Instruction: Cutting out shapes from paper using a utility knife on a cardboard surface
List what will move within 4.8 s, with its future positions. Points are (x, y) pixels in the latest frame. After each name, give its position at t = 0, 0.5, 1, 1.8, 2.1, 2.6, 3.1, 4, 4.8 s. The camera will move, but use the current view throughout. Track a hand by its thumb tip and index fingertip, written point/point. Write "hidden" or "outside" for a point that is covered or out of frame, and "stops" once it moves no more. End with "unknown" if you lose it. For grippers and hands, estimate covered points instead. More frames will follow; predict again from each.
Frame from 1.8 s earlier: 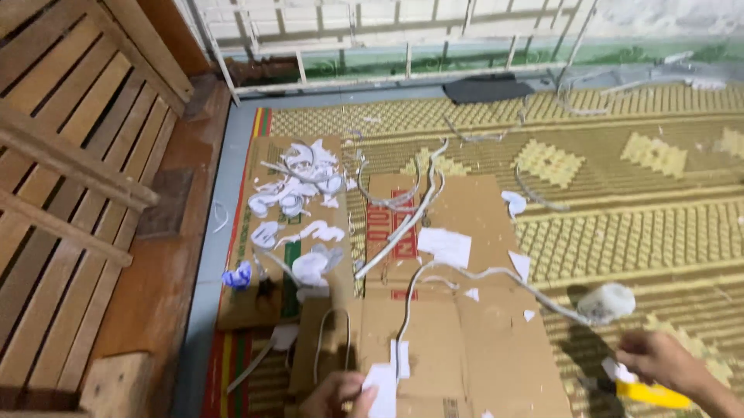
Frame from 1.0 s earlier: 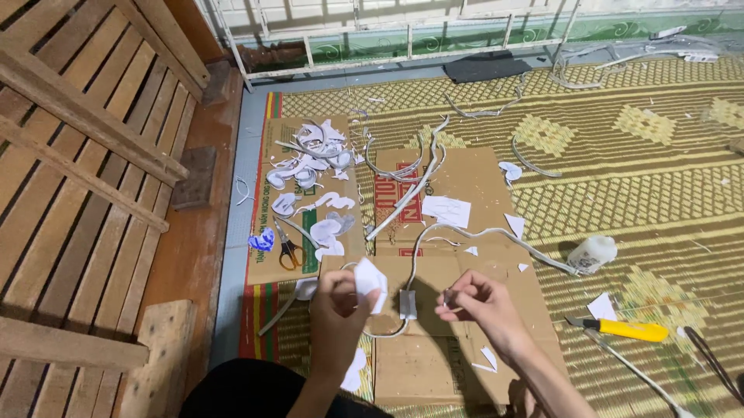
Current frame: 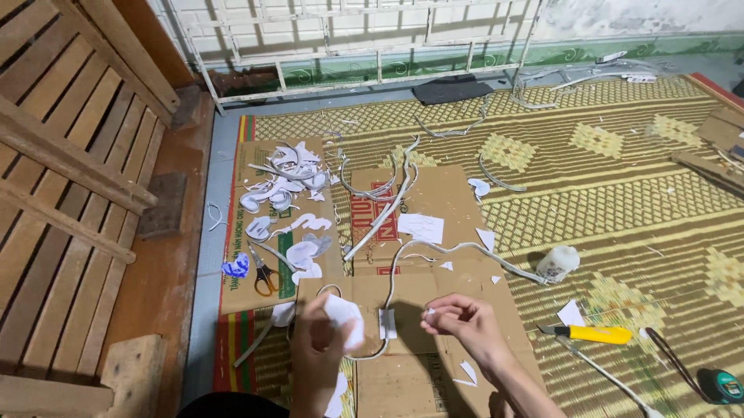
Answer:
white paper cutout: (345, 319) (318, 311) (318, 316) (341, 319) (361, 320) (382, 342) (384, 338) (381, 340) (361, 338)
yellow utility knife: (589, 333) (589, 333) (589, 333) (576, 323) (578, 303) (433, 326) (446, 324) (437, 336) (419, 357)
left hand: (353, 326)/(330, 298) (324, 312)/(301, 294) (325, 313)/(301, 300) (348, 325)/(328, 309) (353, 326)/(354, 313) (378, 342)/(372, 332) (384, 348)/(378, 325) (384, 349)/(377, 312) (373, 340)/(366, 333)
right hand: (430, 316)/(427, 312) (505, 330)/(500, 324) (567, 350)/(555, 317) (581, 342)/(578, 308) (585, 317)/(589, 325) (404, 332)/(405, 328) (410, 333)/(412, 328) (408, 343)/(410, 342) (402, 347)/(415, 349)

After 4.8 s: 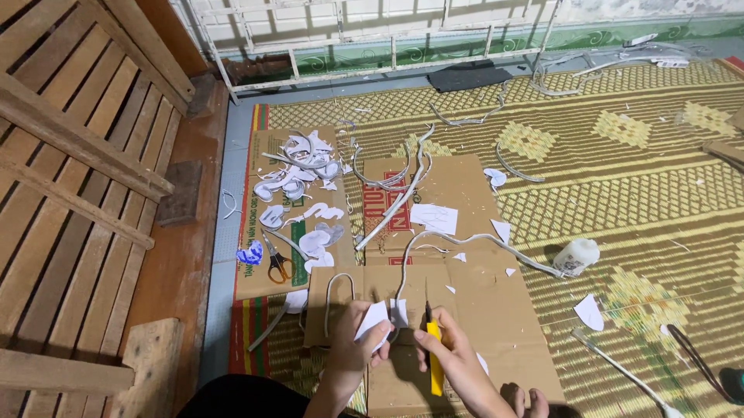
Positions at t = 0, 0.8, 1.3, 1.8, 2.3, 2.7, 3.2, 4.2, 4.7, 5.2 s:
white paper cutout: (373, 324) (391, 336) (393, 338) (391, 339) (396, 343) (399, 346) (400, 353) (398, 341) (378, 330) (377, 332)
yellow utility knife: (432, 343) (431, 337) (445, 334) (440, 336) (449, 337) (448, 342) (447, 343) (448, 339) (434, 341) (420, 343)
left hand: (385, 326)/(379, 319) (418, 348)/(406, 317) (415, 356)/(397, 318) (409, 354)/(393, 320) (417, 362)/(403, 323) (421, 365)/(405, 329) (415, 370)/(403, 338) (414, 352)/(405, 322) (383, 321)/(383, 333) (386, 324)/(386, 335)
right hand: (415, 334)/(428, 336) (412, 336)/(417, 338) (416, 330)/(416, 319) (414, 336)/(417, 330) (422, 326)/(423, 332) (425, 332)/(426, 335) (423, 338)/(422, 339) (422, 326)/(427, 334) (415, 331)/(418, 359) (405, 336)/(425, 358)

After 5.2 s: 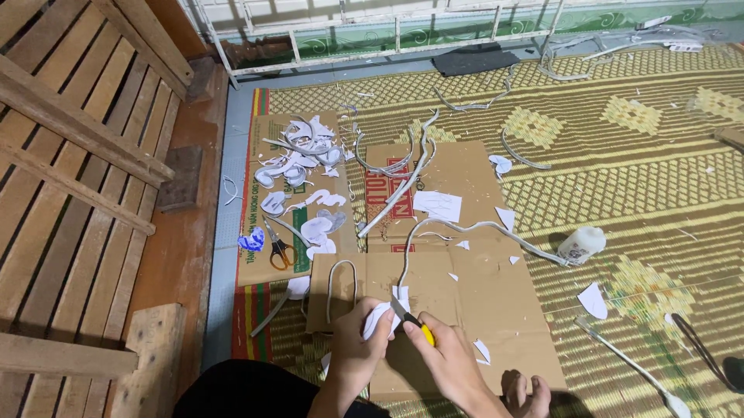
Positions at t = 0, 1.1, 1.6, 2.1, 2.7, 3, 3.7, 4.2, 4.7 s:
white paper cutout: (380, 320) (375, 321) (381, 324) (382, 316) (371, 319) (387, 326) (395, 331) (408, 338) (385, 331)
yellow utility knife: (423, 332) (418, 332) (431, 320) (426, 327) (420, 335) (426, 330) (426, 330) (465, 296) (431, 328)
left hand: (389, 313)/(389, 324) (381, 309)/(382, 323) (380, 315)/(385, 328) (385, 309)/(385, 312) (374, 303)/(383, 318) (384, 311)/(389, 327) (393, 320)/(395, 323) (405, 333)/(404, 337) (383, 311)/(395, 312)
right hand: (408, 325)/(428, 347) (401, 327)/(420, 342) (417, 314)/(416, 316) (412, 321)/(430, 338) (403, 334)/(428, 339) (409, 329)/(431, 335) (408, 326)/(433, 340) (455, 289)/(459, 314) (412, 327)/(438, 337)

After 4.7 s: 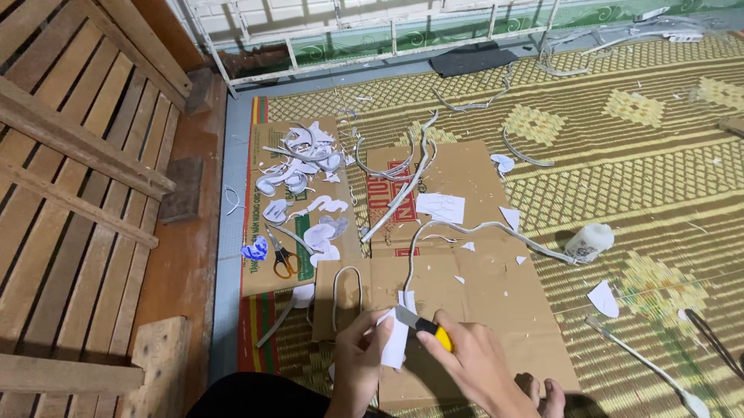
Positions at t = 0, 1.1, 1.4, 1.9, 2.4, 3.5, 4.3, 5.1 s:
white paper cutout: (393, 340) (400, 326) (397, 325) (399, 329) (401, 312) (382, 314) (383, 316) (389, 318)
yellow utility knife: (439, 336) (459, 318) (458, 327) (460, 336) (445, 345) (427, 344) (428, 344) (437, 342)
left hand: (390, 320)/(403, 320) (398, 330)/(399, 311) (396, 326)/(399, 304) (397, 326)/(401, 306) (405, 329)/(386, 316) (383, 323)/(376, 309) (381, 328)/(370, 314) (391, 325)/(391, 308)
right hand: (421, 335)/(447, 344) (443, 313)/(463, 331) (431, 318)/(439, 331) (428, 333)/(431, 337) (408, 346)/(419, 351) (409, 343)/(425, 342) (411, 343)/(409, 329) (419, 342)/(433, 345)

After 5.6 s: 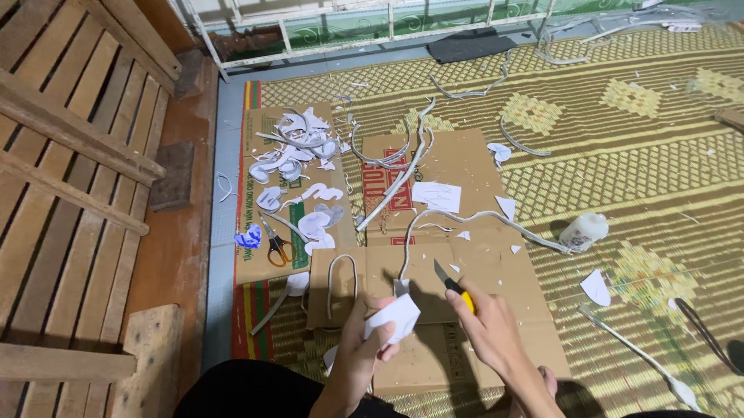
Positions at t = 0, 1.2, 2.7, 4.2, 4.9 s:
white paper cutout: (393, 319) (395, 320) (390, 315) (380, 304) (394, 311)
yellow utility knife: (465, 300) (448, 314) (433, 325) (431, 323) (430, 329)
left hand: (391, 323)/(387, 315) (397, 327)/(394, 318) (394, 312)/(396, 314) (386, 309)/(365, 291) (400, 320)/(396, 287)
right hand: (450, 293)/(461, 309) (432, 312)/(438, 324) (416, 320)/(433, 336) (415, 317)/(435, 334) (414, 326)/(435, 334)

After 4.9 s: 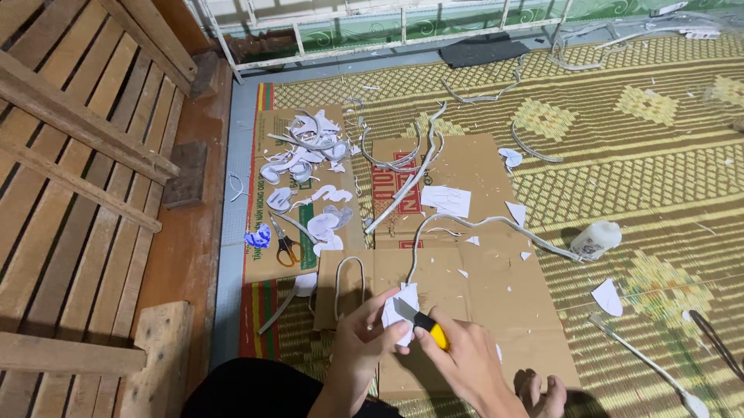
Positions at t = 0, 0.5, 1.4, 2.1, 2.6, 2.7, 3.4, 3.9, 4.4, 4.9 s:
white paper cutout: (399, 316) (389, 312) (409, 329) (401, 314) (492, 268) (506, 259) (478, 280) (471, 298) (415, 320) (414, 310)
yellow utility knife: (435, 334) (434, 336) (470, 301) (462, 324) (522, 307) (533, 308) (503, 312) (501, 307) (471, 322) (471, 318)
cardboard piece with taped wire: (393, 276) (393, 276) (393, 276) (393, 276) (393, 276) (393, 276) (407, 301) (408, 318) (407, 290) (407, 290)
left hand: (405, 325)/(401, 291) (393, 318)/(384, 289) (406, 334)/(401, 307) (388, 316)/(379, 297) (361, 293)/(360, 282) (359, 285)/(359, 278) (330, 287)/(322, 281) (333, 287)/(317, 291) (416, 347)/(393, 275) (411, 327)/(405, 290)
right hand: (418, 331)/(440, 340) (416, 333)/(435, 340) (457, 294)/(462, 305) (432, 312)/(432, 317) (506, 285)/(516, 290) (517, 277)/(523, 283) (490, 293)/(493, 294) (488, 308)/(487, 309) (437, 316)/(442, 320) (437, 309)/(437, 312)

